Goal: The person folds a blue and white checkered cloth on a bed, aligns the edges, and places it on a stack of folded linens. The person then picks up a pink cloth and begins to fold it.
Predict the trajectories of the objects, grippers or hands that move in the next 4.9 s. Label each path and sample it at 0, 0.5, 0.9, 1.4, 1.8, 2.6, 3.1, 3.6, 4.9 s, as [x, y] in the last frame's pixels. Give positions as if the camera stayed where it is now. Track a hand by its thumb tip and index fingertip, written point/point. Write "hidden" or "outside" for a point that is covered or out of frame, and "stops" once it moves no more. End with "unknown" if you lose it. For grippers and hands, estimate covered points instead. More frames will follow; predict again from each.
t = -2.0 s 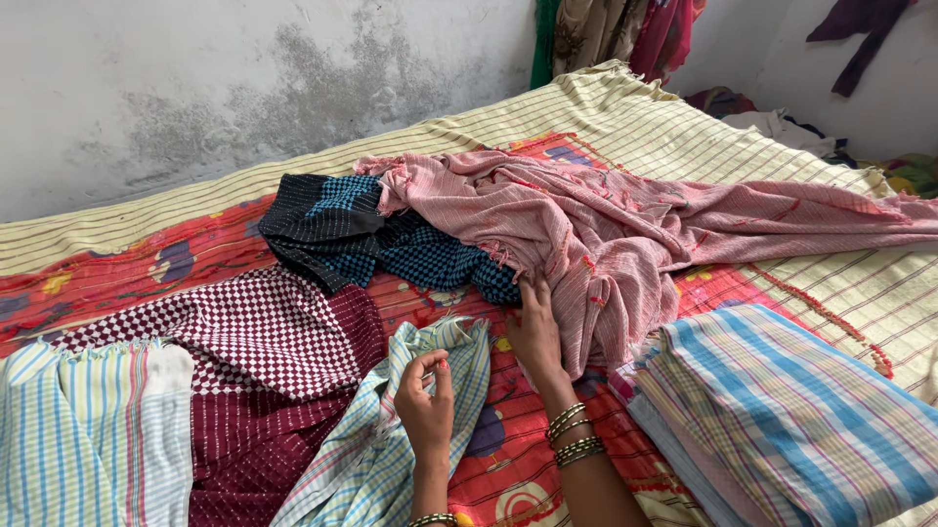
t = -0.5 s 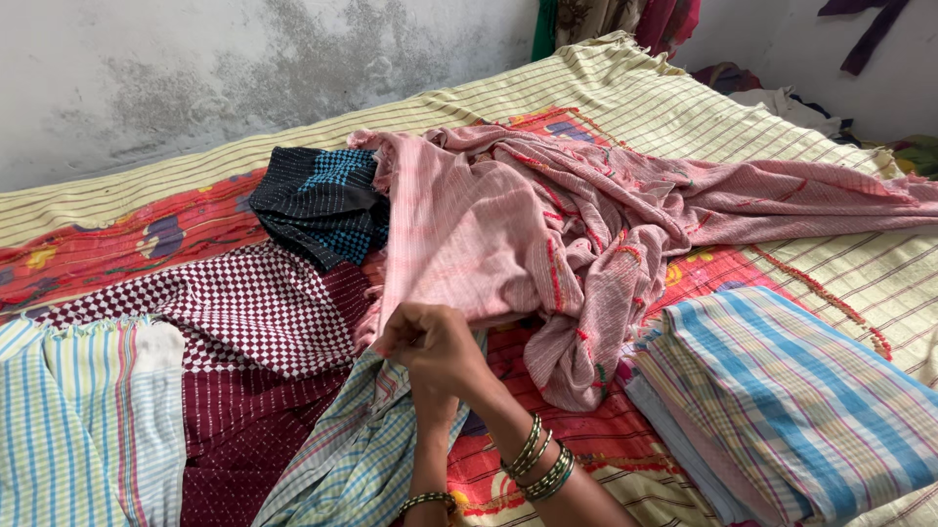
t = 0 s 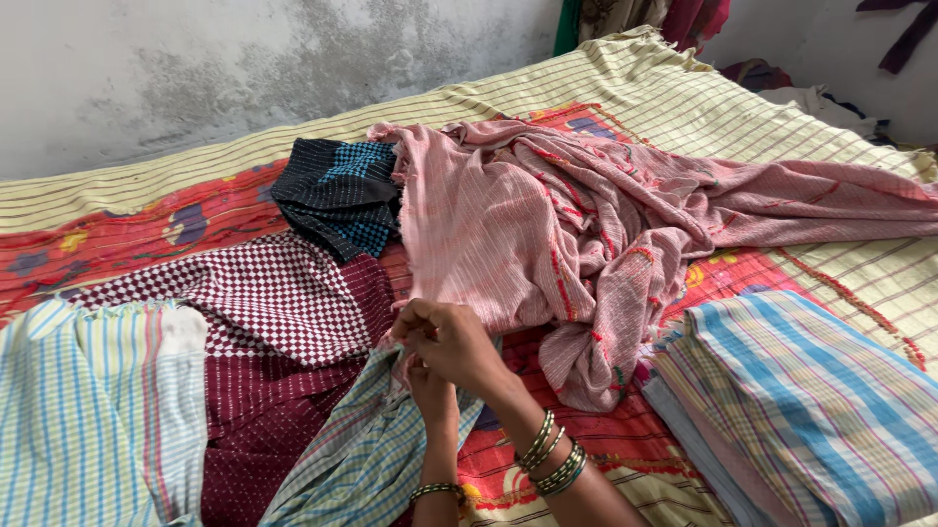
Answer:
pink striped cloth: [572, 234] [555, 235] [555, 235] [552, 238] [557, 241] [547, 250] [549, 251] [550, 253] [549, 260]
left hand: [442, 344]/[439, 340] [399, 329]/[414, 341] [393, 328]/[410, 323] [414, 331]/[420, 320] [423, 341]/[421, 329] [418, 348]/[433, 344] [478, 355]/[490, 356] [473, 344]/[485, 365] [424, 339]/[414, 318]
right hand: [407, 339]/[403, 331] [429, 333]/[419, 309] [434, 322]/[442, 319] [431, 361]/[447, 356] [436, 314]/[441, 307] [413, 383]/[418, 391] [452, 279]/[469, 288] [468, 313]/[477, 310] [435, 350]/[428, 319]

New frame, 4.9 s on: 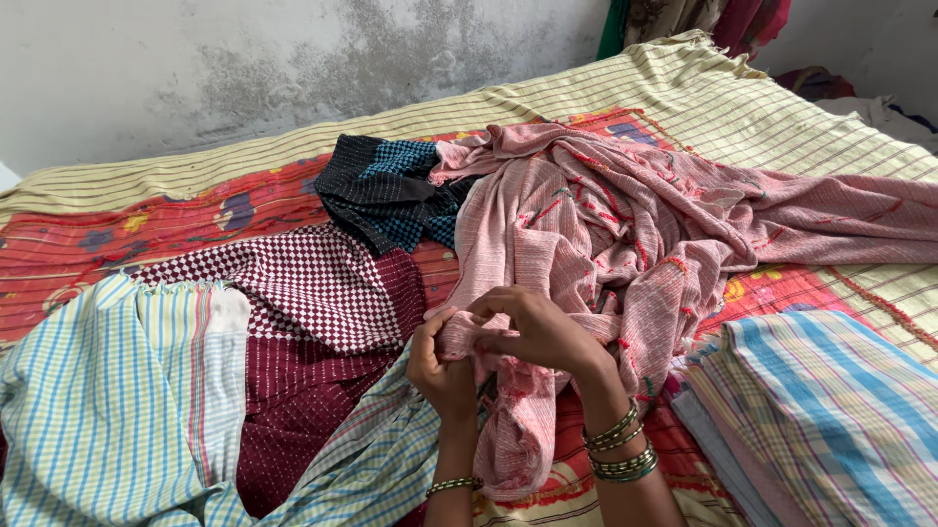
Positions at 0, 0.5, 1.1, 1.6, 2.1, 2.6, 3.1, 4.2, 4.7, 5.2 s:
pink striped cloth: [594, 261] [595, 260] [580, 243] [596, 258] [593, 258] [595, 258] [594, 264] [606, 270] [602, 269] [603, 281]
left hand: [462, 332]/[454, 310] [459, 323]/[451, 306] [438, 319]/[430, 308] [433, 328]/[428, 329] [468, 323]/[458, 329] [466, 331]/[476, 313] [442, 346]/[460, 308] [420, 349]/[432, 346] [475, 347]/[456, 330] [516, 338]/[510, 300]
right hand: [474, 343]/[468, 312] [491, 320]/[492, 308] [580, 318]/[565, 316] [466, 354]/[459, 324] [466, 319]/[465, 299] [468, 311]/[468, 301] [410, 404]/[405, 396] [471, 414]/[442, 334] [499, 347]/[486, 329] [511, 457]/[481, 443]

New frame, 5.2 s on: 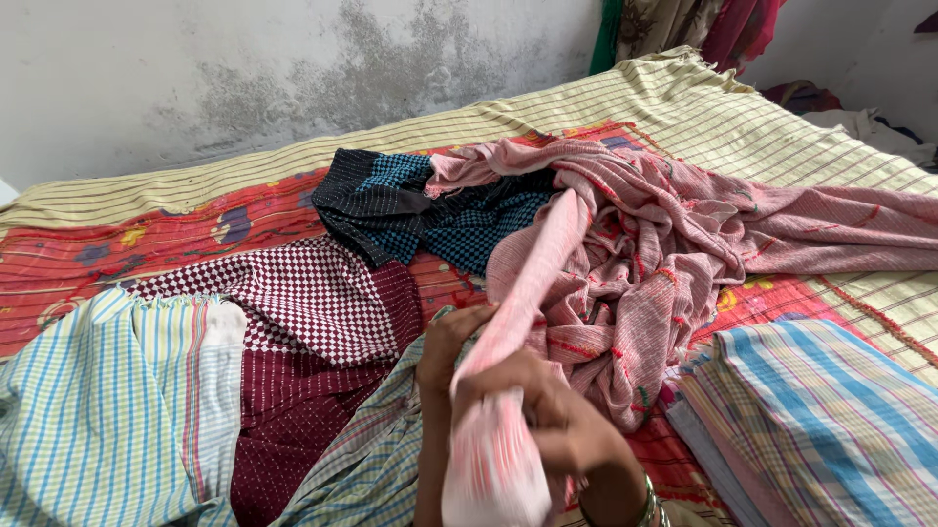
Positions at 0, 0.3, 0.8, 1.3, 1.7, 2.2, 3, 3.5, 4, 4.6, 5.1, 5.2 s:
pink striped cloth: [594, 285] [596, 285] [585, 265] [588, 267] [587, 276] [587, 277] [587, 265] [591, 282] [597, 282] stops
left hand: [510, 343]/[505, 305] [517, 352]/[512, 324] [400, 343]/[417, 334] [462, 339]/[455, 328] [475, 349]/[466, 334] [539, 378]/[521, 352] [440, 328]/[449, 314] [465, 349]/[450, 335] [480, 355]/[451, 338] [487, 343]/[470, 316] [451, 331]/[443, 315] [461, 327]/[446, 319]
right hand: [503, 458]/[474, 446] [542, 509]/[475, 508] [573, 333]/[580, 301] [501, 391]/[494, 290] [491, 399]/[501, 372] [572, 388]/[563, 356] [533, 333]/[546, 307] [498, 393]/[467, 329] [499, 390]/[491, 364] [508, 385]/[485, 358] [474, 407]/[480, 376] [474, 413]/[482, 381]

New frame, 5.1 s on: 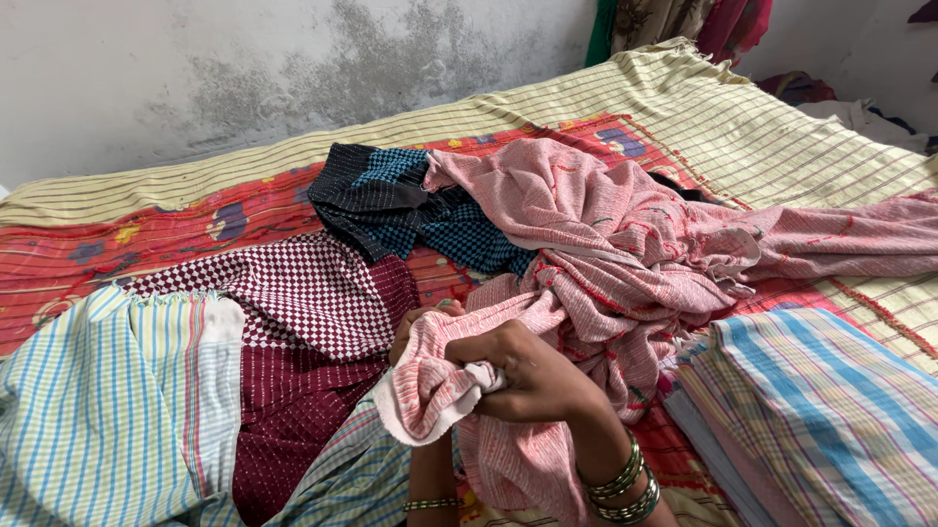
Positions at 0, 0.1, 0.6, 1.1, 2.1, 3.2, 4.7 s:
pink striped cloth: [594, 278] [595, 279] [595, 273] [591, 274] [596, 276] [579, 298] [526, 301]
left hand: [447, 330]/[440, 315] [457, 327]/[443, 319] [453, 326]/[460, 334] [483, 336]/[465, 318] [508, 341]/[505, 325] [404, 329]/[408, 313] [344, 325]/[360, 345]
right hand: [471, 406]/[476, 375] [471, 412]/[479, 379] [525, 356]/[530, 321] [492, 370]/[486, 331] [482, 376]/[479, 349] [454, 417]/[436, 384] [540, 246]/[529, 249]

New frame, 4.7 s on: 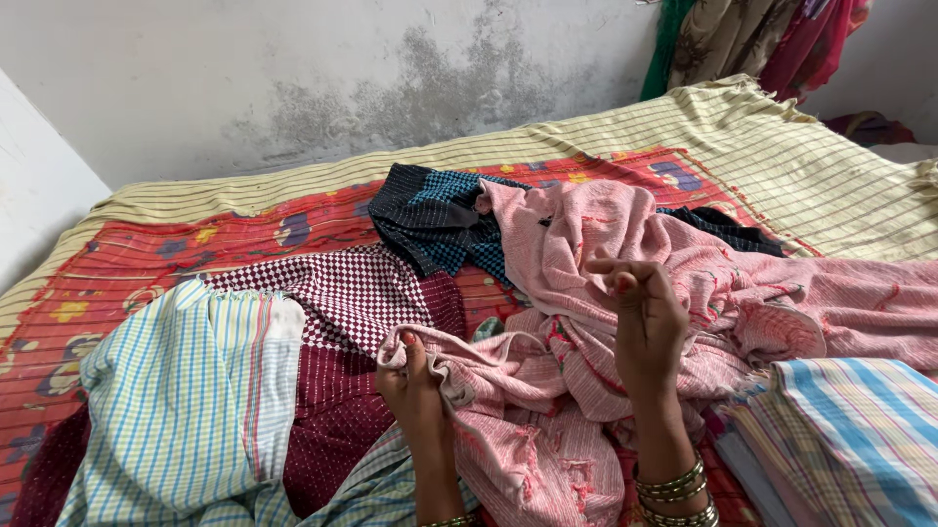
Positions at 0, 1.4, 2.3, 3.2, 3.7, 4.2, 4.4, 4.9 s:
pink striped cloth: [586, 329] [632, 319] [654, 313] [601, 333] [658, 328] [626, 358] [595, 385] [618, 367]
left hand: [409, 336]/[422, 356] [511, 346]/[507, 336] [396, 348]/[398, 344] [428, 337]/[418, 328] [485, 345]/[493, 349] [374, 353]/[395, 372] [447, 353]/[441, 350] [454, 349]/[452, 343]
right hand: [608, 275]/[596, 278] [524, 365]/[546, 357] [578, 330]/[559, 307] [599, 296]/[600, 286] [541, 363]/[545, 341] [662, 315]/[682, 283] [565, 325]/[547, 292] [497, 358]/[489, 336]

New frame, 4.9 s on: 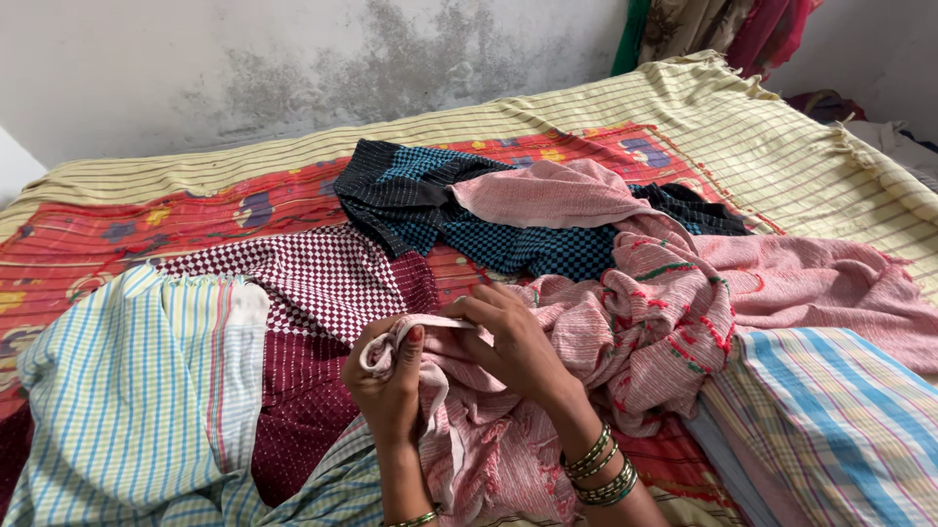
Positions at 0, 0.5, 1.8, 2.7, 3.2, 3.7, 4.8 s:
pink striped cloth: [579, 337] [543, 353] [640, 315] [577, 339] [620, 318] [619, 323] [579, 338]
left hand: [415, 330]/[413, 324] [383, 328]/[371, 319] [498, 338]/[498, 330] [426, 331]/[436, 337] [408, 320]/[385, 308] [467, 327]/[463, 323] [342, 339]/[355, 340]
right hand: [461, 335]/[451, 314] [519, 302]/[531, 295] [526, 326]/[519, 306] [599, 274]/[597, 262] [512, 306]/[512, 290] [506, 313]/[508, 293] [746, 241]/[731, 247]

